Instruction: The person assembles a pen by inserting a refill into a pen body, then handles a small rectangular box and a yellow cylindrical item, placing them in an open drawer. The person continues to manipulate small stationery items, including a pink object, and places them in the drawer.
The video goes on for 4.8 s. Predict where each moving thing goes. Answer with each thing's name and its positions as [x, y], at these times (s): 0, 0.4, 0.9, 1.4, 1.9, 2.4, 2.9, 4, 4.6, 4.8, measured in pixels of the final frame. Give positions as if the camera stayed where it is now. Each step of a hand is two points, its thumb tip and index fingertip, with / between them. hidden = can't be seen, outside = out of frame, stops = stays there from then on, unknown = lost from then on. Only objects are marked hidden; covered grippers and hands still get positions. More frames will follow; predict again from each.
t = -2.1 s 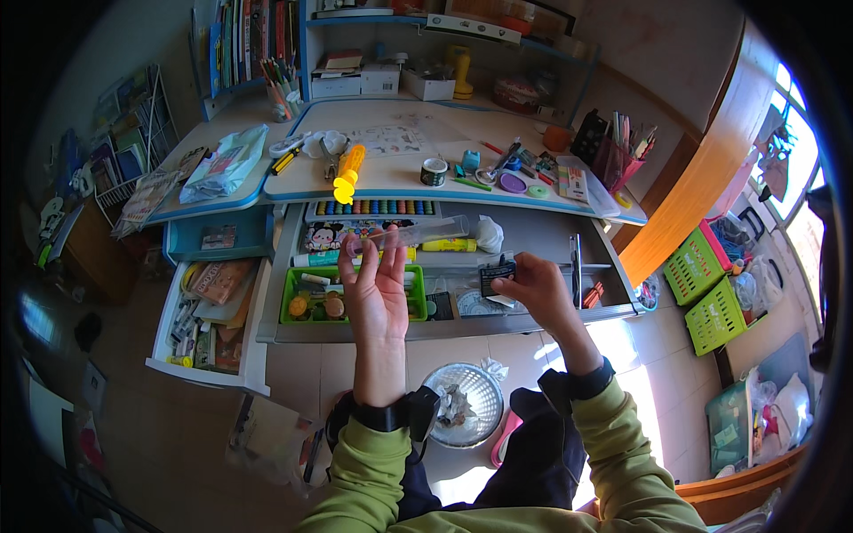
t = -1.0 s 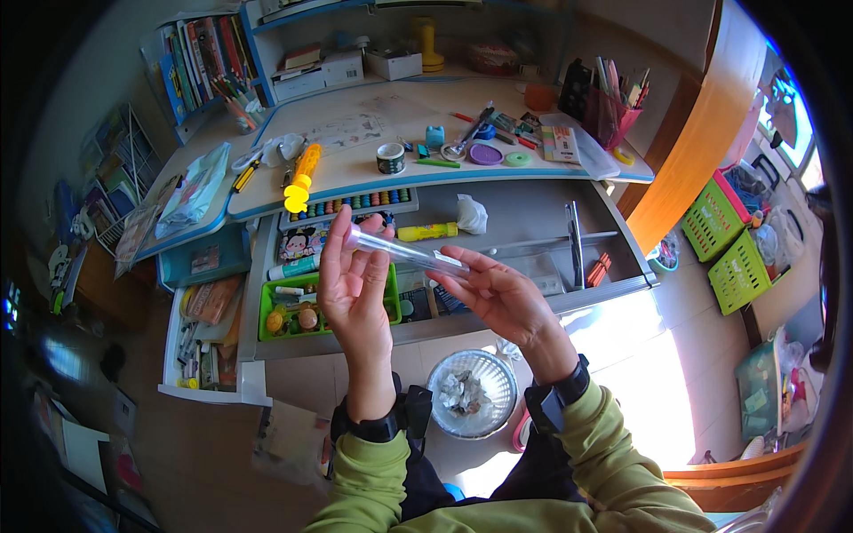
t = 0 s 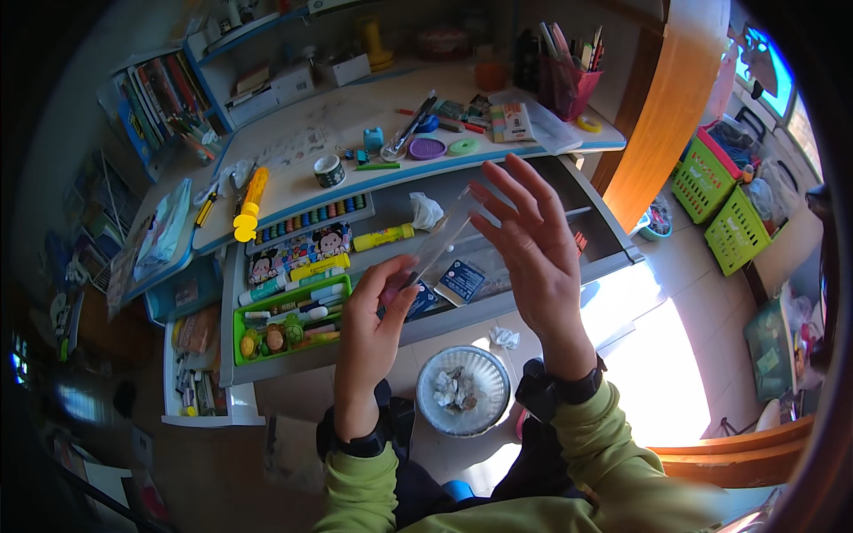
clear plastic tube with pink caps: [441, 237] [466, 254] [473, 260] [470, 262] [454, 250] [457, 255] [461, 262] [485, 255] stops
clear tube holding a black pen: [540, 221] [540, 221] [540, 221] [540, 221] [540, 221] [540, 221] [540, 221] [540, 221] [531, 203] [538, 200]
left hand: [416, 287]/[410, 259] [408, 289]/[423, 266] [411, 291]/[425, 271] [410, 300]/[424, 275] [352, 275]/[342, 244] [414, 308]/[393, 269] [413, 304]/[406, 262] [378, 274]/[376, 268] [372, 272]/[375, 261] [344, 276]/[345, 263]
right hand: [508, 223]/[512, 160] [537, 197]/[514, 180] [528, 206]/[514, 171] [524, 231]/[489, 182] [496, 217]/[488, 217] [473, 246]/[476, 239] [450, 274]/[453, 250] [467, 249]/[481, 209] [521, 227]/[537, 191] [524, 224]/[539, 188]

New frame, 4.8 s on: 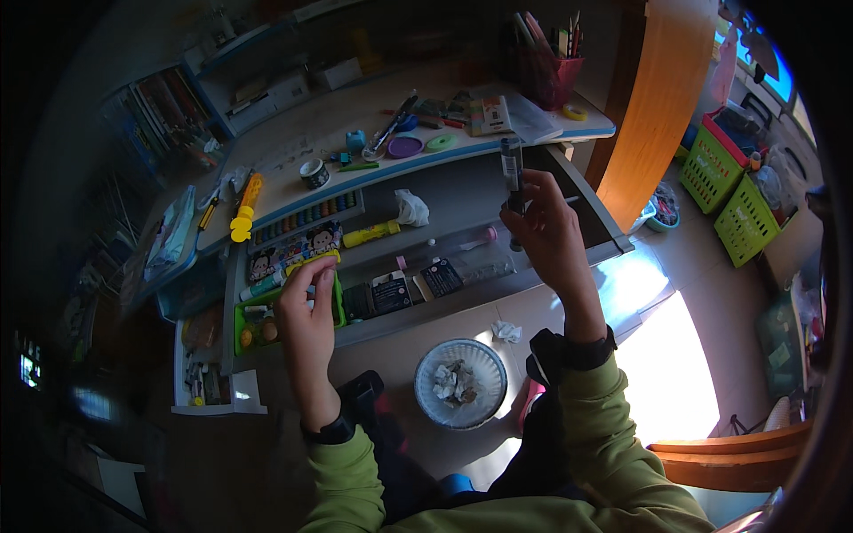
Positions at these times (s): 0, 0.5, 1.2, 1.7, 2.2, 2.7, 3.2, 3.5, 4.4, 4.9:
clear tube holding a black pen: [513, 191] [500, 205] [473, 216] [446, 236] [418, 267] [422, 263] [420, 257] [428, 255] [450, 295] [482, 314]
small teal tube cap: hidden hidden hidden [353, 281] [348, 249] [363, 245] [356, 241] [362, 256] [390, 312] [329, 387]
left hand: [328, 271]/[330, 259] [325, 307]/[329, 295] [354, 328]/[373, 319] [365, 293]/[364, 279] [326, 257]/[346, 229] [341, 254]/[356, 224] [346, 251]/[350, 221] [357, 262]/[360, 234] [387, 320]/[398, 301] [324, 389]/[336, 373]
right hand: [501, 216]/[515, 179] [498, 231]/[501, 198] [471, 241]/[473, 205] [452, 263]/[444, 228] [439, 289]/[421, 255] [444, 286]/[426, 249] [447, 280]/[429, 243] [457, 267]/[441, 239] [480, 309]/[450, 287] [494, 340]/[490, 312]

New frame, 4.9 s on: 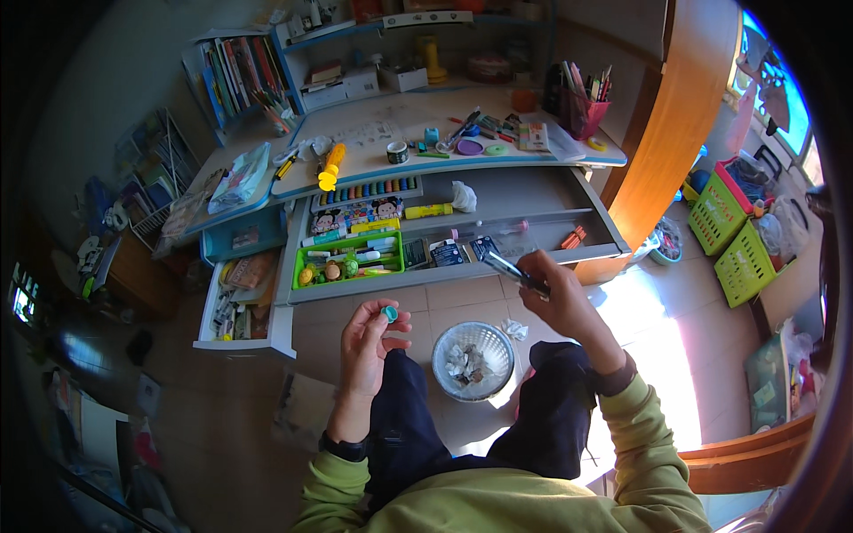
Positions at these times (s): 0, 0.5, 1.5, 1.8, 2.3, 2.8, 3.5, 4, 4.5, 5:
dark blue ink cartridge box with open flap: [446, 253] [446, 253] [450, 250] [448, 248] [453, 240] [448, 226] [440, 217] [445, 224] [438, 218] [436, 219]
clear tube holding a black pen: [516, 273] [500, 231] [474, 231] [478, 238] [497, 204] [452, 207] [453, 179] [454, 196] [462, 165] [446, 192]
small teal tube cap: [389, 313] [399, 219] hidden hidden hidden hidden [424, 227] [430, 227] hidden hidden
black ink cartridges: hidden hidden hidden hidden [469, 223] [435, 224] hidden hidden [437, 195] [427, 204]
left hand: [385, 313]/[396, 303] [395, 217]/[405, 217] [414, 223]/[419, 227] [444, 232]/[447, 236] [439, 232]/[453, 238] [421, 223]/[434, 216] [412, 220]/[433, 215] [416, 222]/[438, 219] [411, 221]/[430, 214] [413, 220]/[430, 212]
right hand: [523, 293]/[522, 271] [502, 245]/[497, 232] [475, 243]/[462, 230] [476, 240]/[463, 231] [481, 221]/[482, 210] [443, 220]/[445, 206] [442, 197]/[441, 192] [451, 218]/[456, 214] [447, 189]/[451, 181] [435, 210]/[436, 192]

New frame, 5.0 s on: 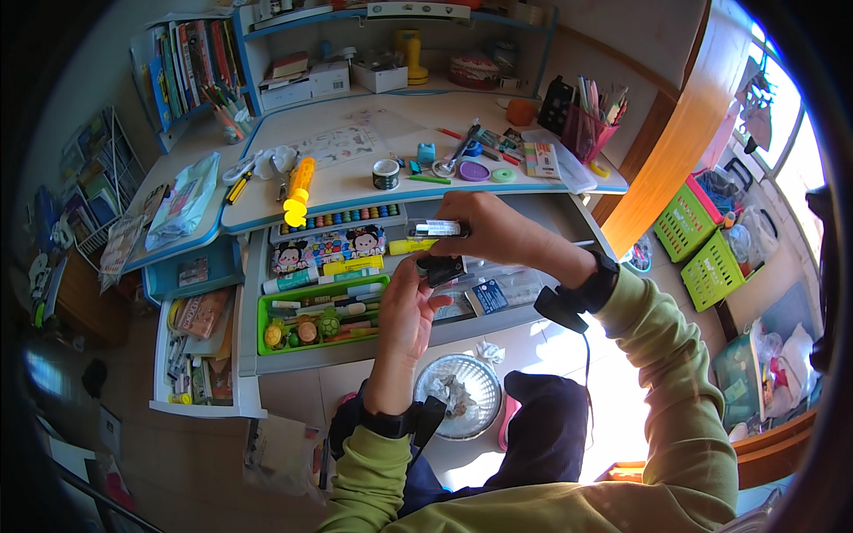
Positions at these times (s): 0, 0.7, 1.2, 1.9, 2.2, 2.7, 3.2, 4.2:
dark blue ink cartridge box with open flap: [444, 269] [452, 263] [452, 305] [452, 305] [452, 305] [452, 305] [452, 305] hidden
clear tube holding a black pen: [449, 229] [482, 225] [471, 251] [478, 256] [478, 259] [486, 261] [488, 263] [516, 331]
small teal tube cap: hidden [402, 267] [404, 266] [420, 274] hidden hidden hidden [467, 326]
black ink cartridges: [423, 242] [404, 253] [407, 251] [432, 262] [438, 266] [445, 267] hidden hidden
left hand: [406, 262]/[423, 249] [385, 263]/[401, 250] [387, 264]/[404, 248] [410, 262]/[425, 256] [420, 264]/[432, 261] [429, 266]/[437, 254] [427, 269]/[433, 256] [484, 338]/[469, 299]
right hand: [437, 253]/[436, 228] [466, 264]/[456, 243] [461, 277]/[451, 264] [471, 270]/[463, 251] [475, 270]/[468, 253] [476, 272]/[475, 251] [482, 269]/[471, 249] [504, 361]/[517, 315]

